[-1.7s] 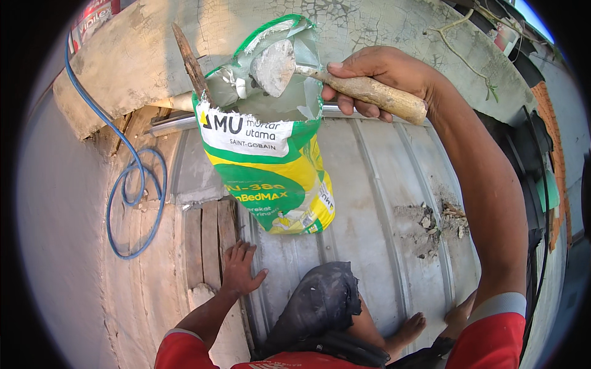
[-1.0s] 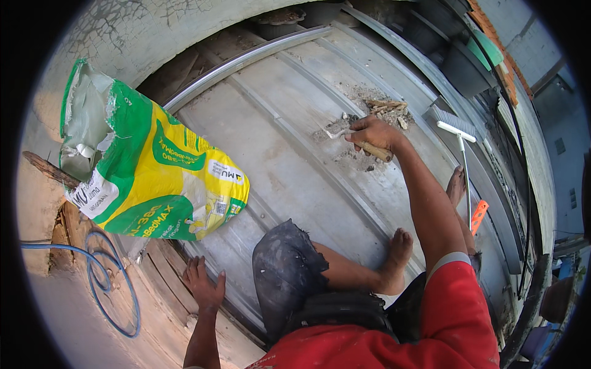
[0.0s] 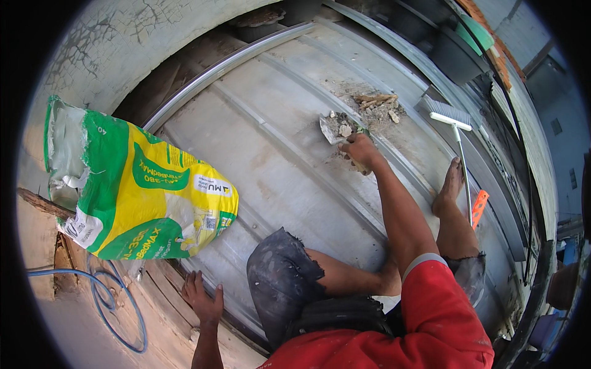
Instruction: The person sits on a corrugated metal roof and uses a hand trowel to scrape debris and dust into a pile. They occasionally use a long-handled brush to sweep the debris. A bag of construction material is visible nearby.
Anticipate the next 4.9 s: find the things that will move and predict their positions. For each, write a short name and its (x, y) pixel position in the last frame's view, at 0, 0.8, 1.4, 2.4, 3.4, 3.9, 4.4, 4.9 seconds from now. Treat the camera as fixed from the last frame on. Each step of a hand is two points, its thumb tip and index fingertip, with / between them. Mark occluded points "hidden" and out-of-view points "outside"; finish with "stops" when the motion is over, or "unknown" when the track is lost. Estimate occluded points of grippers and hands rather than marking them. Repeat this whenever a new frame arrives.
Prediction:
hand trowel with wooden handle: (342, 142) (351, 150) (354, 151) (351, 133) (146, 15) (87, 117) (297, 196) (294, 192)
right hand: (340, 147)/(346, 150) (348, 149)/(345, 154) (355, 161)/(363, 154) (354, 146)/(361, 140) (149, 8)/outside (85, 101)/(105, 120) (300, 201)/(303, 195) (302, 203)/(303, 191)

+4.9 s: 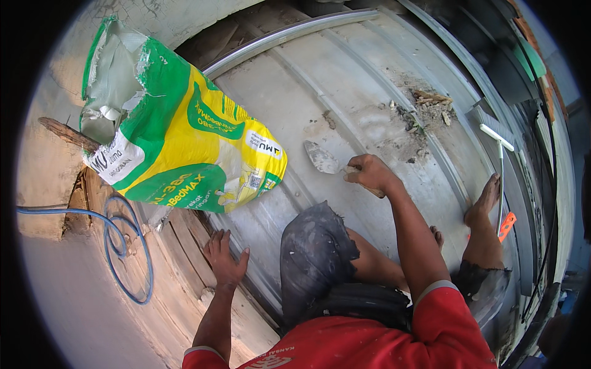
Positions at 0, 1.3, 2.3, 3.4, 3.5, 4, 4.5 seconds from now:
hand trowel with wooden handle: (342, 169) (317, 144) (343, 159) (410, 164) (407, 165) (410, 155) (414, 145)
right hand: (349, 181)/(350, 169) (315, 155)/(324, 153) (343, 167)/(351, 164) (410, 163)/(409, 167) (408, 167)/(407, 170) (413, 164)/(417, 157) (416, 156)/(421, 152)

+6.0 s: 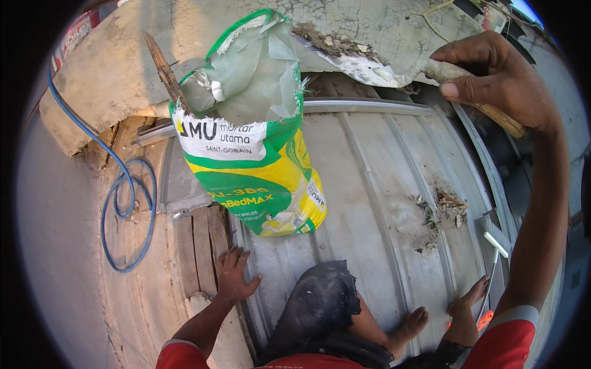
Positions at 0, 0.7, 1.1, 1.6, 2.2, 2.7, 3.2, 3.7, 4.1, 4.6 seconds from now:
hand trowel with wooden handle: (416, 72) (423, 132) (424, 271) (424, 266) (436, 257) (432, 248) (442, 234) (472, 173) (444, 83) (304, 81)
right hand: (439, 93)/(433, 64) (446, 154)/(433, 152) (425, 279)/(426, 273) (424, 274)/(427, 269) (436, 267)/(438, 263) (432, 256)/(437, 253) (445, 244)/(449, 240) (483, 188)/(486, 177) (473, 99)/(469, 78) (320, 80)/(322, 93)

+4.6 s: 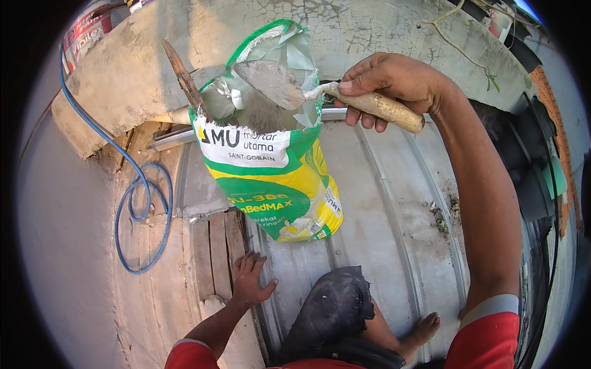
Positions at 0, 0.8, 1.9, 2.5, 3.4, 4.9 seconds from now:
hand trowel with wooden handle: (323, 91) (418, 222) (437, 226) (455, 202) (330, 88) (441, 245)
right hand: (339, 90)/(340, 103) (419, 232)/(420, 233) (434, 240)/(436, 239) (461, 216)/(465, 208) (352, 88)/(337, 94) (442, 256)/(446, 253)

